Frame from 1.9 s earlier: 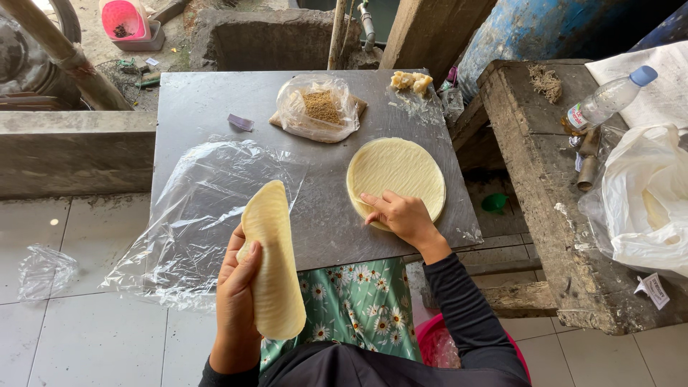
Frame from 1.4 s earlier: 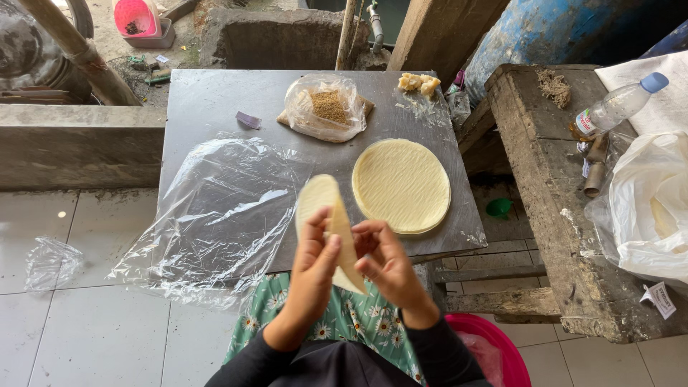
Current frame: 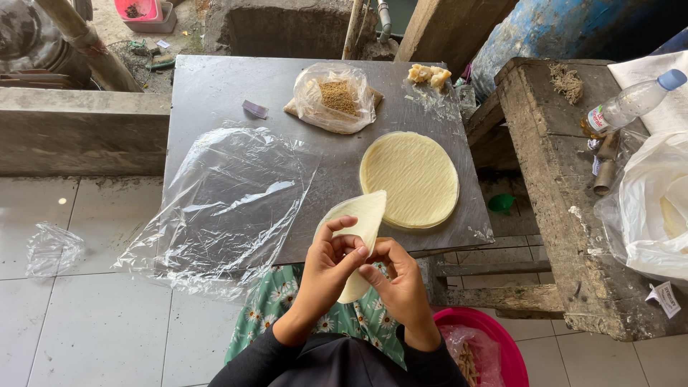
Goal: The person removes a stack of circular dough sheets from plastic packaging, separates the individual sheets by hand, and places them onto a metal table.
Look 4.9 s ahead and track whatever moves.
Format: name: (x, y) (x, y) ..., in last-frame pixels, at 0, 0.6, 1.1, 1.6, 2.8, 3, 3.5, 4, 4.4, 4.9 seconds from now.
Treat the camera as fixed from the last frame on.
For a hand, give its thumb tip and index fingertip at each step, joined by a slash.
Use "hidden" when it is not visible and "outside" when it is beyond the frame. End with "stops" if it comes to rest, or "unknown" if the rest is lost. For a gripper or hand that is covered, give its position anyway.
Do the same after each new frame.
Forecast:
round dough sheet: (356, 234) (352, 243) (350, 250) (350, 257) (240, 267) (228, 260) (258, 256) (316, 257) (388, 237) (431, 162)
round dough sheet: hidden (365, 266) (363, 287) (412, 268) (415, 181) (416, 183) (420, 181) (435, 178) stops
left hand: (364, 250)/(355, 221) (340, 242)/(339, 219) (360, 249)/(352, 228) (331, 237)/(333, 224) (192, 255)/(193, 236) (199, 253)/(200, 234) (228, 243)/(229, 225) (318, 246)/(320, 228) (406, 195)/(418, 174) (408, 135)/(415, 115)
right hand: (366, 267)/(365, 255) (392, 239)/(376, 235) (370, 260)/(366, 252) (446, 236)/(432, 243) (388, 192)/(388, 185) (384, 197)/(384, 188) (377, 207)/(379, 194) (387, 200)/(377, 192) (415, 215)/(396, 197) (465, 158)/(464, 154)

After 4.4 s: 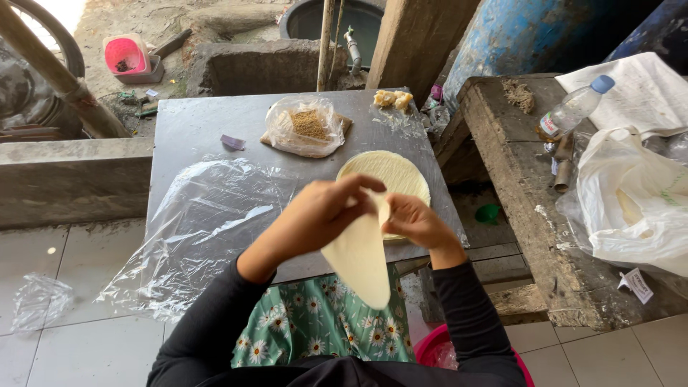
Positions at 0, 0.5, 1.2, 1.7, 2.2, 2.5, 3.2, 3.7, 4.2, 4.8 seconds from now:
round dough sheet: (360, 249) (397, 175) (381, 202) (385, 198) (375, 201) stops
left hand: (369, 207)/(378, 187) (370, 154)/(374, 135) (362, 165)/(363, 155) (358, 171)/(355, 152) (331, 222)/(318, 201) (326, 223)/(312, 206) (326, 226)/(313, 209) (329, 226)/(313, 205) (331, 233)/(307, 211) (332, 291)/(339, 282)
right hand: (384, 226)/(367, 211) (427, 171)/(427, 167) (401, 167)/(407, 167) (416, 172)/(421, 168) (434, 209)/(439, 206) (435, 208)/(443, 205) (430, 207)/(440, 205) (434, 210)/(444, 209) (435, 215)/(450, 209) (440, 223)/(458, 222)

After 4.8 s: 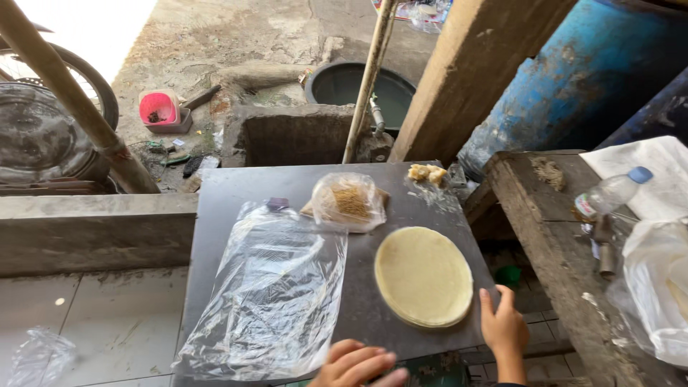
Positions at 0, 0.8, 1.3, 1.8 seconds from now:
left hand: (390, 378)/(404, 372) (267, 329)/(277, 295) (348, 304)/(358, 262) (432, 210)/(434, 171)
right hand: (483, 291)/(500, 288) (488, 290)/(502, 286) (585, 273)/(597, 268) (580, 247)/(596, 238)

